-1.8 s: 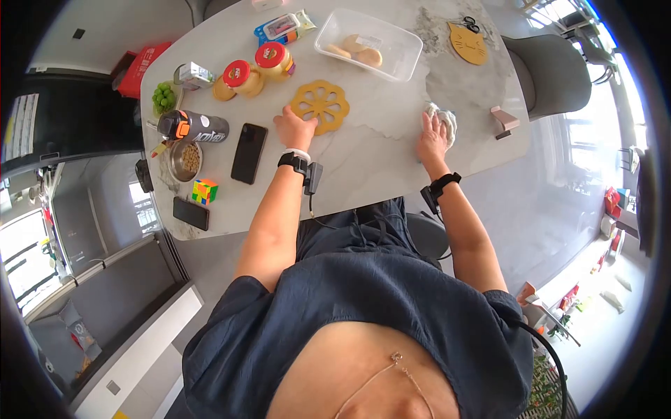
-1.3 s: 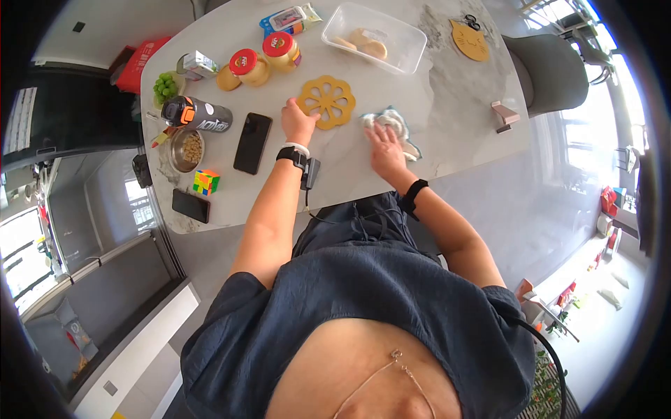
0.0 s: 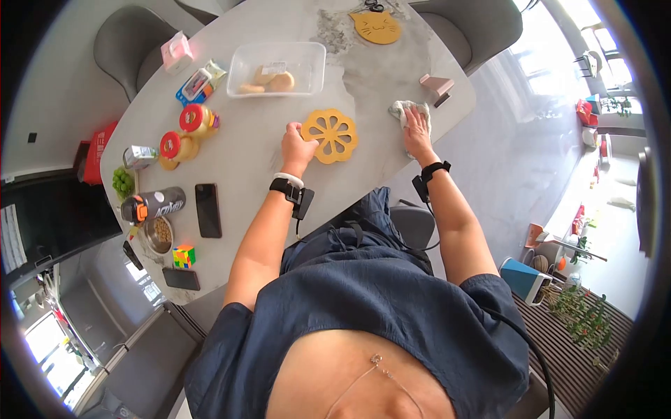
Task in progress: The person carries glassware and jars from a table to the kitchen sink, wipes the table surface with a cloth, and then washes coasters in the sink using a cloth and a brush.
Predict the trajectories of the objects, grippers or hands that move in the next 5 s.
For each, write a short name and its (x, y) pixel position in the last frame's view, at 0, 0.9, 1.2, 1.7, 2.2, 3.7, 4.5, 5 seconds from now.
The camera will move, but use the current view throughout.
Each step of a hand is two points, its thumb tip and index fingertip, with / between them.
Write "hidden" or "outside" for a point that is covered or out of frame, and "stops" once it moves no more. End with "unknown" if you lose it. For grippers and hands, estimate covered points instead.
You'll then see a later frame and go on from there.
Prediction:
white cloth with blue trim: (410, 115) (414, 76) (409, 83) (297, 157) (315, 121) (411, 90) stops
yellow flower-shaped coaster: (329, 135) (364, 71) (364, 71) (252, 162) (299, 122) (377, 86) (333, 122) (318, 172)
pink phone stand: (437, 88) (437, 88) (437, 88) (437, 88) (437, 88) (437, 88) (385, 101) (348, 121)
left hand: (313, 140)/(300, 126) (358, 77)/(339, 69) (351, 79)/(333, 68) (249, 187)/(231, 183) (290, 147)/(270, 141) (397, 104)/(395, 92) (353, 144)/(344, 139) (337, 191)/(324, 190)
right hand: (407, 129)/(405, 108) (399, 96)/(395, 78) (387, 99)/(380, 83) (271, 193)/(256, 189) (312, 148)/(296, 143) (431, 102)/(417, 78) (403, 105)/(389, 87) (369, 123)/(355, 103)

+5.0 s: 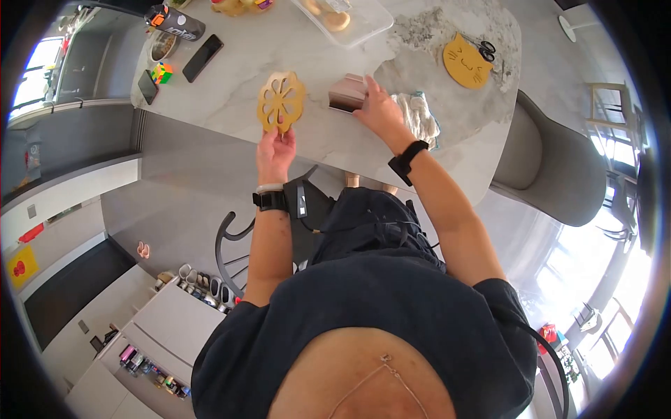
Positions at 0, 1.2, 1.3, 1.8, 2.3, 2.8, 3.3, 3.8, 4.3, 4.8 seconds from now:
white cloth with blue trim: (419, 117) (428, 153) (451, 150) (489, 96) (460, 134) (460, 110) (457, 91) outside outside outside
yellow flower-shaped coaster: (281, 102) (297, 80) stops
left hand: (274, 127)/(270, 118) (364, 80)/(359, 70) (389, 81)/(384, 73) (447, 81)/(442, 74) (422, 124)/(413, 117) (406, 138)/(398, 133) (428, 80)/(418, 77) (454, 40)/(446, 36) (434, 25)/(425, 21) (420, 36)/(412, 34)
right hand: (358, 110)/(366, 84) (419, 178)/(410, 160) (442, 174)/(438, 153) (476, 110)/(476, 93) (436, 158)/(423, 146) (446, 134)/(438, 116) (447, 110)/(433, 101) outside outside outside

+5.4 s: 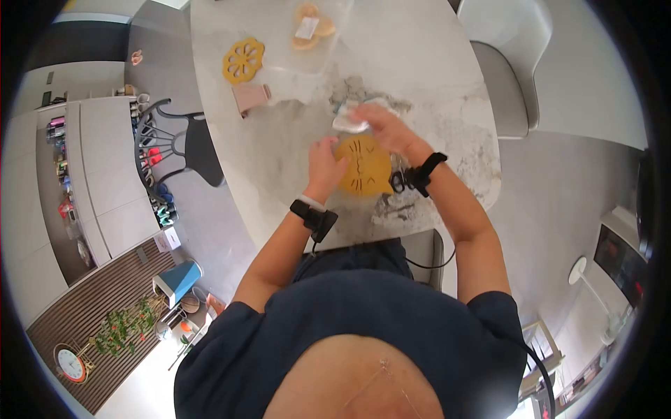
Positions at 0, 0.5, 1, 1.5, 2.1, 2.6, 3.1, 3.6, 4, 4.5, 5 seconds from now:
white cloth with blue trim: (354, 115) (478, 122) (440, 99) (340, 110) (427, 134) (488, 165) (423, 147) (335, 156) (487, 177) (411, 206) (334, 208)
yellow cat-face coaster: (364, 164) (367, 164) (350, 162) (275, 134) (276, 127) stops
black-handled scissors: (399, 179) (399, 179) (399, 179) (399, 179) (399, 179) (416, 183) (294, 115) (277, 120) stops
left hand: (345, 160)/(333, 140) (361, 178)/(340, 136) (336, 161)/(336, 143) (261, 141)/(258, 140) (349, 139)/(351, 133) (414, 185)/(424, 173) (302, 118)/(292, 103) (282, 122)/(268, 110) (279, 122)/(270, 112) (265, 143)/(265, 136) (240, 171)/(242, 164)
right hand: (369, 129)/(352, 118) (474, 131)/(478, 113) (430, 122)/(427, 100) (347, 140)/(330, 124) (438, 152)/(436, 126) (486, 177)/(494, 159) (410, 176)/(408, 152) (342, 185)/(329, 165) (488, 189)/(496, 169) (397, 219)/(410, 202) (336, 214)/(354, 205)

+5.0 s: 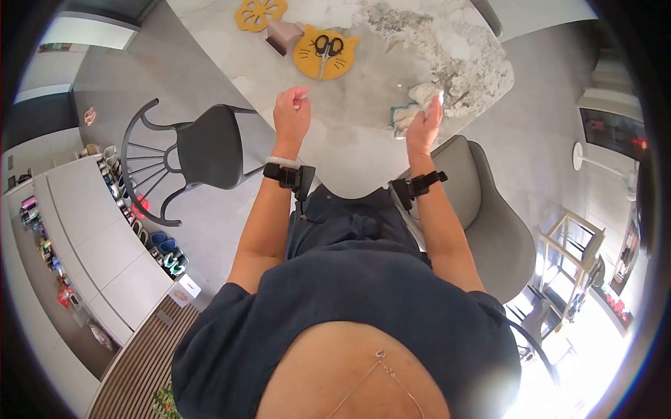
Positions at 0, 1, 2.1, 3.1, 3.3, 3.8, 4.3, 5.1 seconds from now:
white cloth with blue trim: (416, 108) (410, 55) (364, 153) (341, 150) (366, 146) (362, 140) (306, 165) (340, 97)
left hand: (304, 99)/(305, 90) (392, 63)/(397, 53) (338, 167)/(349, 144) (327, 150)/(336, 148) (321, 151)/(326, 144) (301, 167)/(308, 164) (302, 163)/(310, 159) (272, 90)/(282, 89)
right hand: (421, 112)/(436, 95) (404, 70)/(402, 53) (344, 171)/(356, 146) (336, 152)/(349, 138) (371, 141)/(381, 125) (356, 160)/(364, 137) (311, 185)/(301, 170) (345, 82)/(340, 76)

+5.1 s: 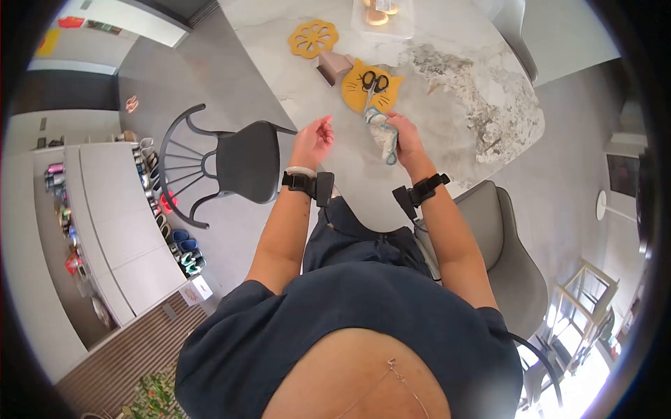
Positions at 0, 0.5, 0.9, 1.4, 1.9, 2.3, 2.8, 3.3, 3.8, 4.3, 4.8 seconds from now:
white cloth with blue trim: (382, 133) (366, 104) (384, 109) (392, 89) (302, 35) (309, 42) (320, 41) (302, 32) (306, 29) outside outside
yellow flower-shaped coaster: (313, 39) (313, 39) (313, 39) (313, 39) (313, 39) (313, 39) (313, 39) (314, 22) (306, 11) outside outside
yellow cat-face coaster: (370, 89) (365, 84) (370, 86) (360, 59) (299, 31) (304, 37) (310, 43) (296, 41) (291, 29) outside outside
left hand: (319, 117)/(328, 117) (337, 83)/(341, 90) (345, 81)/(344, 90) (333, 53)/(327, 64) (286, 30)/(277, 36) (291, 30)/(282, 34) (302, 37)/(293, 39) (295, 35)/(290, 38) (282, 20)/(278, 23) outside outside
right hand: (388, 119)/(383, 112) (369, 91)/(373, 87) (392, 98)/(394, 96) (404, 77)/(393, 70) (309, 23)/(312, 26) (316, 31)/(316, 33) (329, 30)/(324, 32) (316, 22)/(306, 26) (318, 18)/(306, 22) outside outside

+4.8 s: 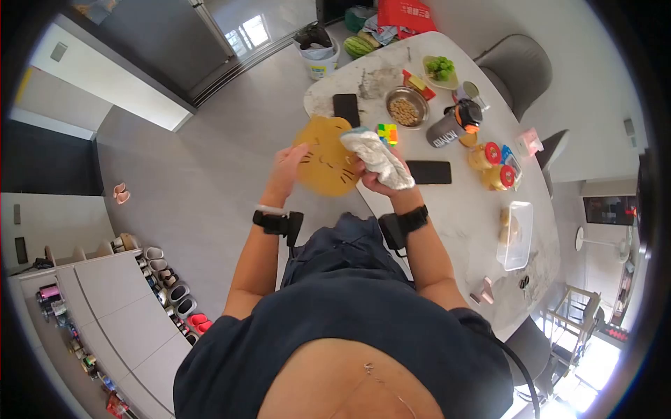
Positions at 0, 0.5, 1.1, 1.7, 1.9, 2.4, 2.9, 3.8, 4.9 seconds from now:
white cloth with blue trim: (377, 158) (265, 72) (217, 19) outside outside outside outside outside outside
yellow flower-shaped coaster: (330, 122) (219, 82) (183, 36) outside outside outside outside outside outside
yellow cat-face coaster: (328, 157) (218, 106) (180, 50) outside outside outside outside outside outside
left hand: (307, 146)/(318, 150) (195, 108)/(206, 104) (163, 55)/(171, 52) outside outside outside outside outside outside
right hand: (382, 140)/(360, 140) (268, 58)/(247, 66) (219, 11)/(207, 15) outside outside outside outside outside outside

